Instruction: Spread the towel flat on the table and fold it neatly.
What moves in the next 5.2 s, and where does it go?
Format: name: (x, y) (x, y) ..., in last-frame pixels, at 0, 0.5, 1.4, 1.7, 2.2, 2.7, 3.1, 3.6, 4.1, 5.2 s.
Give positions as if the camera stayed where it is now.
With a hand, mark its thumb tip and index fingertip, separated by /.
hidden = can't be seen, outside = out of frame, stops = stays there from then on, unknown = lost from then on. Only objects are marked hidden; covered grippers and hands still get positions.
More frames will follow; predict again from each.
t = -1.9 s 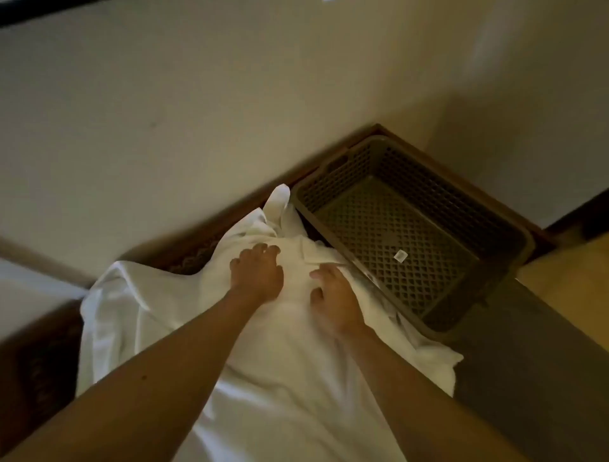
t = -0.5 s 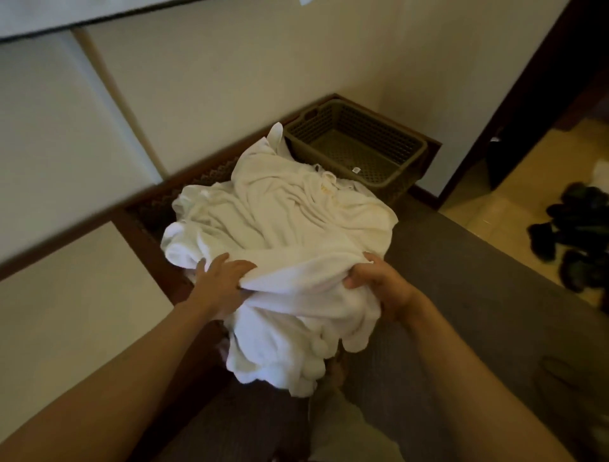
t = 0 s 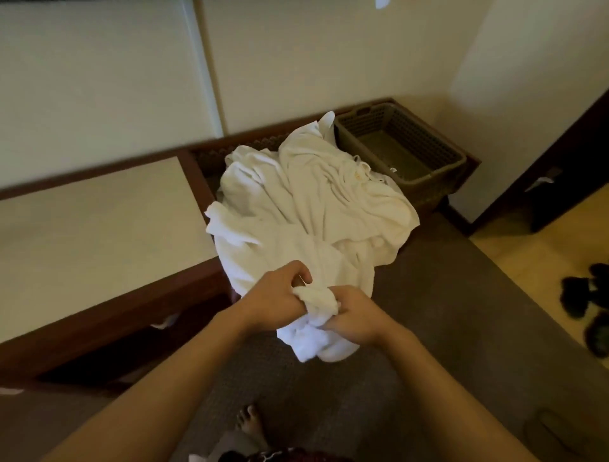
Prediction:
white towel: (304, 300) (383, 405) outside outside outside outside outside outside outside outside
left hand: (317, 300)/(312, 288) (326, 415)/(326, 399) outside outside outside outside outside outside outside outside
right hand: (323, 301)/(321, 297) (445, 398)/(428, 382) outside outside outside outside outside outside outside outside

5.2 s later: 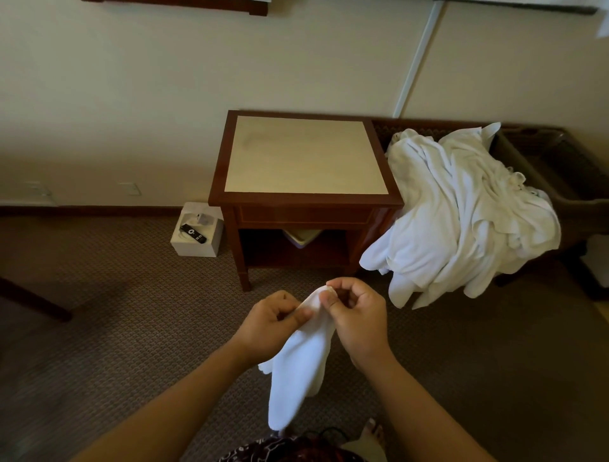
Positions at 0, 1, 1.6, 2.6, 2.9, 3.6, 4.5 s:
white towel: (300, 357) (314, 347) (328, 332) (344, 319) (337, 328) (325, 321) (355, 332)
left hand: (309, 309)/(308, 323) (306, 314)/(313, 311) (270, 309)/(276, 320) (349, 338)/(354, 325) (326, 321)/(323, 315) (281, 304)/(281, 300) (308, 313)/(309, 314)
right hand: (323, 294)/(326, 286) (332, 283)/(324, 278) (406, 251)/(396, 244) (377, 241)/(366, 230) (362, 257)/(351, 248) (372, 256)/(363, 248) (435, 263)/(428, 245)

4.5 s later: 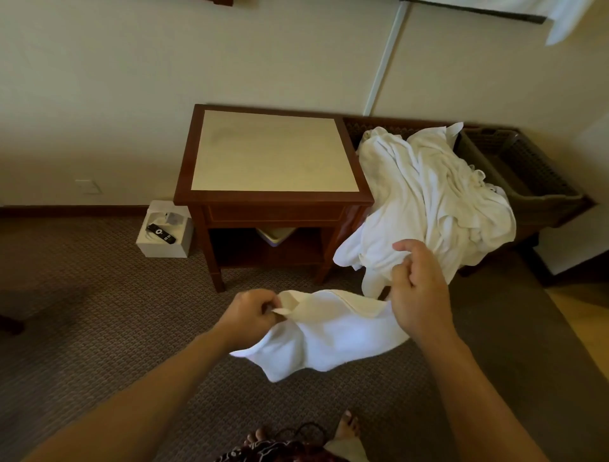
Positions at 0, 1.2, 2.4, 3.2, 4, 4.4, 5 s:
white towel: (324, 331) (335, 346) (315, 336) (293, 288) (321, 219) (311, 170) (298, 151)
left hand: (278, 313)/(279, 316) (250, 321)/(258, 320) (236, 304)/(241, 300) (215, 251)/(217, 240) (262, 187)/(247, 201) (277, 116)/(257, 122) (278, 96)/(263, 101)
right hand: (399, 261)/(393, 243) (377, 299)/(367, 295) (405, 216)/(401, 239) (392, 254)/(392, 239) (402, 197)/(402, 194) (391, 138)/(390, 136) (364, 111)/(364, 113)

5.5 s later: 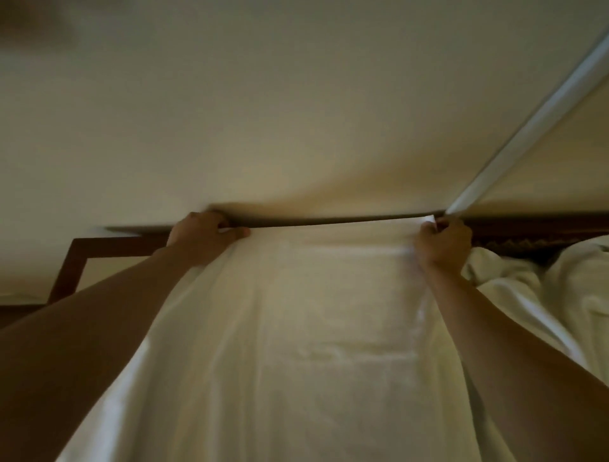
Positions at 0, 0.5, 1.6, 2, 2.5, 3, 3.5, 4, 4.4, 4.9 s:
white towel: (295, 348) (266, 354) (235, 356) (232, 349) (235, 344) (218, 404) (216, 446) outside outside outside
left hand: (247, 227)/(229, 225) (186, 251)/(186, 256) (104, 248)/(105, 237) (94, 248)/(93, 236) (96, 235)/(85, 238) (70, 304)/(54, 285) outside outside outside outside
right hand: (433, 225)/(438, 224) (225, 262)/(235, 232) (227, 238)/(235, 223) (236, 233)/(238, 236) (241, 224)/(249, 235) (213, 333)/(229, 305) outside/(258, 409) outside outside outside

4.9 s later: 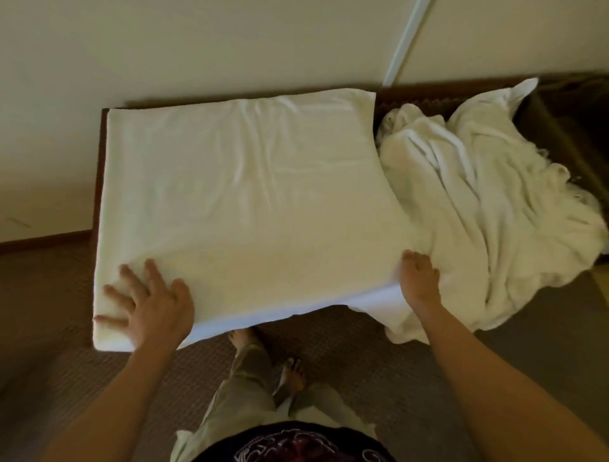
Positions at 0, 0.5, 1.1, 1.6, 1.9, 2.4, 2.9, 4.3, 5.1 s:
white towel: (249, 214) (247, 215) (254, 216) (254, 221) (256, 220) (255, 221) (258, 222) stops
left hand: (177, 280)/(148, 265) (286, 267)/(277, 239) (286, 268)/(276, 239) (285, 269)/(275, 240) (285, 269)/(275, 240) (284, 269)/(275, 241) (301, 301)/(295, 286) (194, 310)/(194, 307) (89, 335)/(71, 324)
right hand: (407, 257)/(407, 258) (416, 265)/(404, 267) (432, 269)/(417, 266) (435, 264)/(432, 275) (438, 290)/(417, 276) (435, 277)/(428, 274) (429, 279)/(420, 279) (355, 264)/(360, 238) (294, 277)/(301, 245)

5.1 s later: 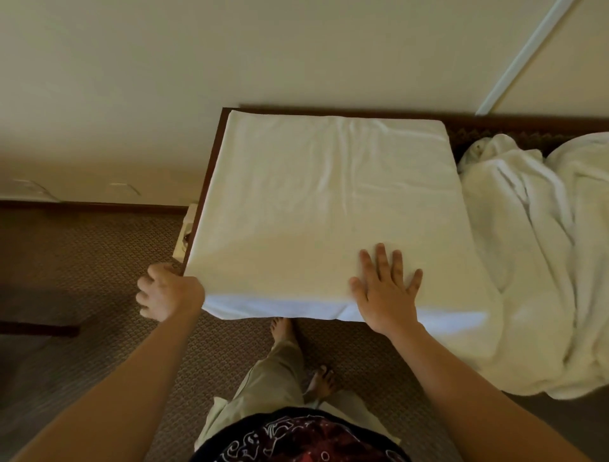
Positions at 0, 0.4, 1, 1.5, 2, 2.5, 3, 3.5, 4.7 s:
white towel: (338, 219) (339, 217) (332, 216) (323, 200) (307, 205) (283, 195) (293, 180) (359, 191) (364, 190)
left hand: (182, 282)/(171, 270) (250, 259)/(234, 232) (281, 202)/(278, 178) (243, 132)/(237, 115) (222, 125)/(213, 117) (182, 110)/(177, 117) (269, 61)/(270, 73) (413, 122)/(411, 126) (331, 125)/(321, 112)
right hand: (356, 276)/(367, 249) (374, 265)/(385, 240) (351, 207)/(362, 186) (290, 152)/(312, 139) (183, 204)/(210, 190) (178, 169)/(176, 171) (275, 139)/(268, 160) (423, 194)/(416, 202) (416, 127)/(429, 118)

